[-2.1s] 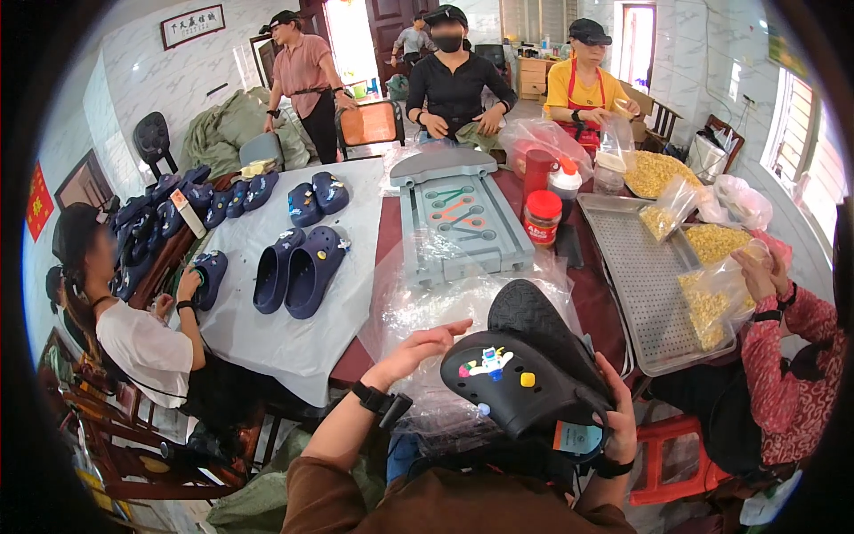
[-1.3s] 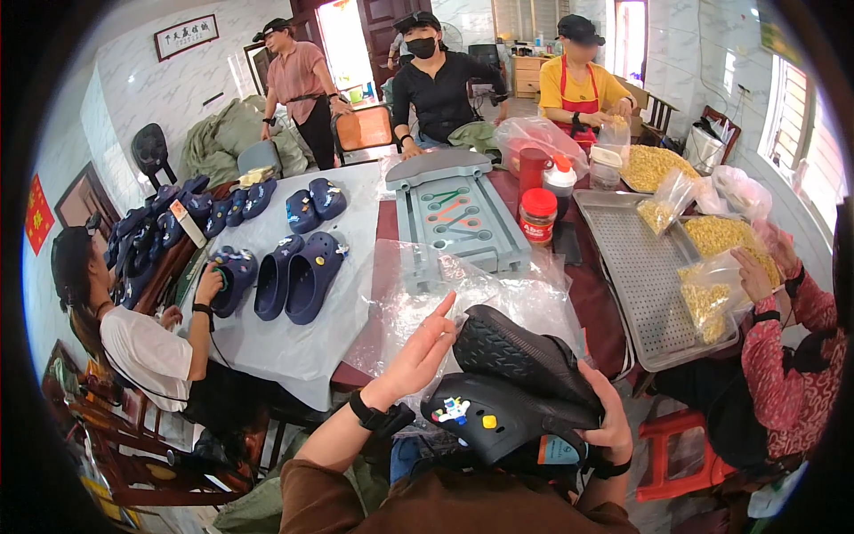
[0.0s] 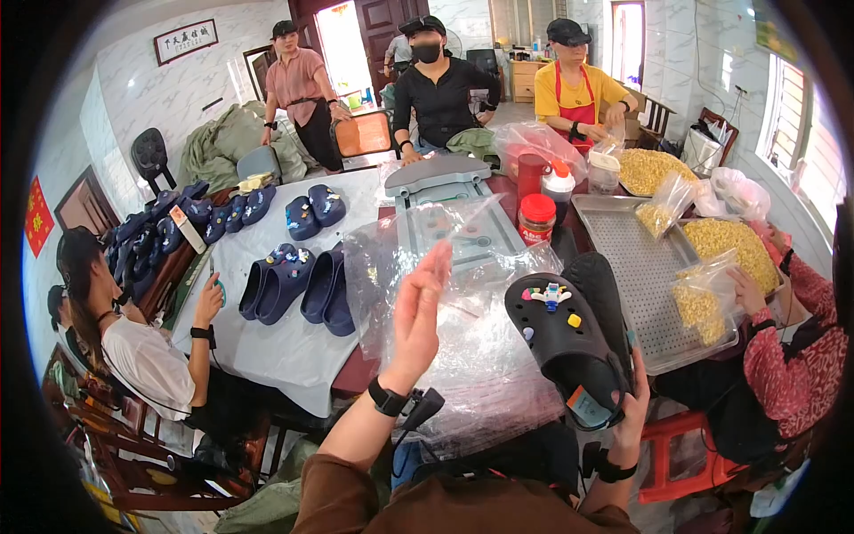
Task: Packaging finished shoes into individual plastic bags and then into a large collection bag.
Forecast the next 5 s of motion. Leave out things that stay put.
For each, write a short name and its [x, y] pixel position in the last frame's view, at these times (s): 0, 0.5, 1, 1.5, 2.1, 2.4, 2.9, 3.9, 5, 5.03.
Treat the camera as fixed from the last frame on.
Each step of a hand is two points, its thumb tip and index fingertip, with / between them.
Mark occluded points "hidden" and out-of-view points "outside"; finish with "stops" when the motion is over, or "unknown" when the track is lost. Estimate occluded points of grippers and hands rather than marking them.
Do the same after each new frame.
pair of black clogs with charms: [574, 336] [584, 334] [559, 338] [562, 310] [557, 339] [563, 343] [557, 345] [526, 388] [509, 371] [509, 371]
clear plastic bag: [420, 267] [388, 200] [370, 254] [500, 241] [493, 291] [493, 291] [458, 293] [467, 277] [445, 263] [444, 264]
left hand: [437, 284]/[445, 288] [338, 246]/[345, 227] [382, 327]/[393, 328] [490, 353]/[497, 362] [444, 328]/[454, 288] [437, 320]/[460, 300] [444, 362]/[433, 315] [448, 326]/[445, 304] [479, 371]/[497, 331] [480, 374]/[498, 333]
right hand: [618, 395]/[634, 347] [628, 395]/[646, 348] [619, 393]/[626, 346] [607, 388]/[643, 329] [591, 394]/[622, 342] [601, 397]/[623, 346] [603, 401]/[622, 344] [604, 428]/[597, 359] [549, 419]/[583, 359] [547, 419]/[581, 359]

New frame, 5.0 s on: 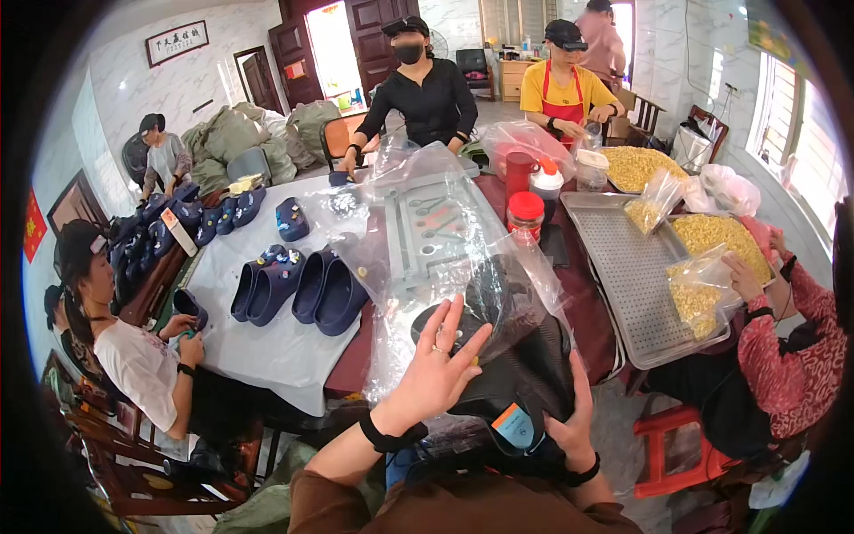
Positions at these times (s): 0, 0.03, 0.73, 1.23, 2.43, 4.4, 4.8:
pair of black clogs with charms: [500, 367] [500, 367] [498, 342] [490, 343] [474, 322] [445, 331] [439, 327]
clear plastic bag: [434, 260] [433, 261] [436, 266] [438, 279] [462, 301] [439, 315] [440, 317]
left hand: [470, 367]/[487, 326] [471, 370]/[488, 329] [424, 339]/[368, 303] [431, 346]/[410, 317] [424, 353]/[416, 338] [464, 412]/[403, 346] [452, 400]/[385, 342]
right hand: [542, 414]/[574, 354] [540, 414]/[572, 354] [525, 419]/[572, 359] [521, 418]/[565, 356] [494, 392]/[544, 335] [508, 337]/[510, 333] [505, 361]/[504, 357]

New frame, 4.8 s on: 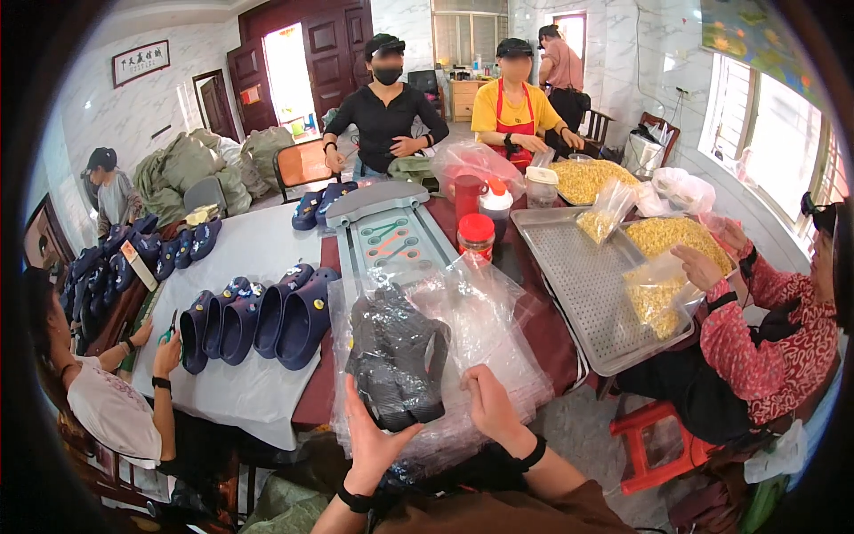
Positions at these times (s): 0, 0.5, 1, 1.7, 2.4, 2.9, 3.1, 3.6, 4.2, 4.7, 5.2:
pair of black clogs with charms: [396, 358] [404, 360] [406, 353] [407, 352] [418, 350] [413, 344] [417, 352] stops
clear plastic bag: [396, 347] [400, 353] [402, 355] [403, 357] [413, 356] [410, 352] [410, 356] [418, 366] [418, 363] [422, 356] [417, 351]
left hand: [419, 427]/[346, 376] [418, 437]/[359, 376] [396, 431]/[361, 384] [417, 434]/[389, 393] [387, 417]/[355, 379] [387, 437]/[387, 401] [367, 438]/[352, 397] [336, 444]/[331, 404] [388, 446]/[392, 435] [391, 407]/[374, 401] [399, 392]/[406, 393]
right hand: [466, 384]/[465, 381] [432, 428]/[444, 385] [442, 417]/[463, 393] [431, 434]/[448, 366] [439, 425]/[451, 369] [438, 418]/[442, 381] [446, 415]/[468, 363] [516, 407]/[514, 376] [500, 420]/[490, 413] [490, 390]/[488, 376] [478, 394]/[470, 376]

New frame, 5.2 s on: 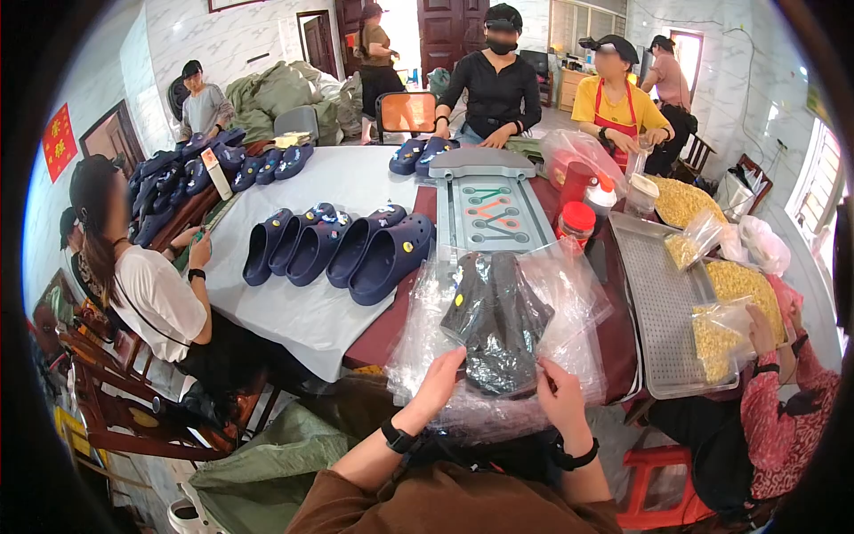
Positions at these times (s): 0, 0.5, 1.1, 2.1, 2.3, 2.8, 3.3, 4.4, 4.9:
pair of black clogs with charms: [498, 318] [496, 319] [491, 320] [450, 308] [453, 310] [471, 323] [474, 332] [287, 493] [305, 477]
clear plastic bag: [495, 318] [496, 319] [491, 319] [452, 305] [455, 307] [470, 327] [472, 333] [287, 493] [305, 478]
left hand: [465, 353]/[470, 356] [504, 401]/[441, 329] [479, 390]/[434, 334] [426, 362]/[418, 318] [427, 364]/[418, 319] [441, 374]/[414, 316] [433, 389]/[413, 321] [277, 495]/[250, 469] [303, 483]/[266, 470]
right hand: [539, 377]/[537, 357] [498, 399]/[499, 382] [475, 422]/[478, 383] [513, 379]/[526, 344] [510, 377]/[509, 364] [473, 430]/[465, 420] [578, 333]/[578, 310] [541, 372]/[555, 345] [543, 375]/[557, 348]

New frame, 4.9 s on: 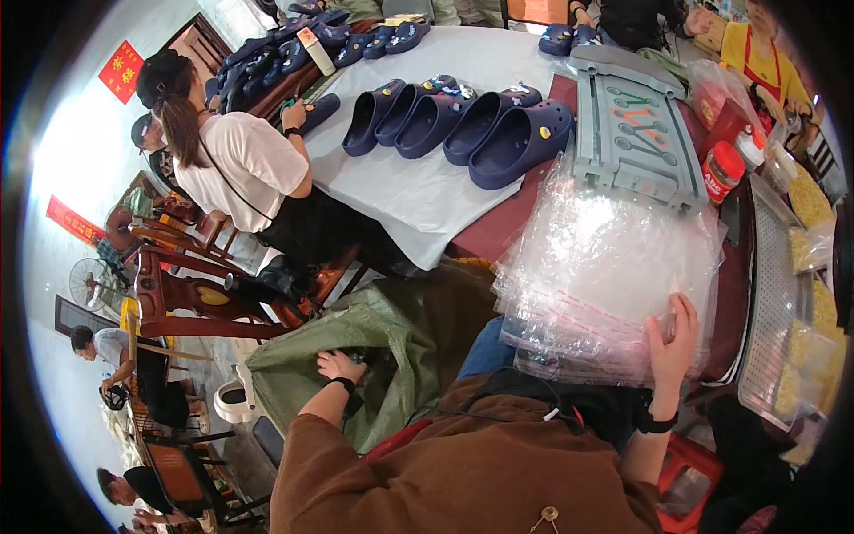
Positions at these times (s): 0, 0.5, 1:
left hand: [367, 370]/[333, 352] [399, 360]/[384, 347] [472, 211]/[461, 189]

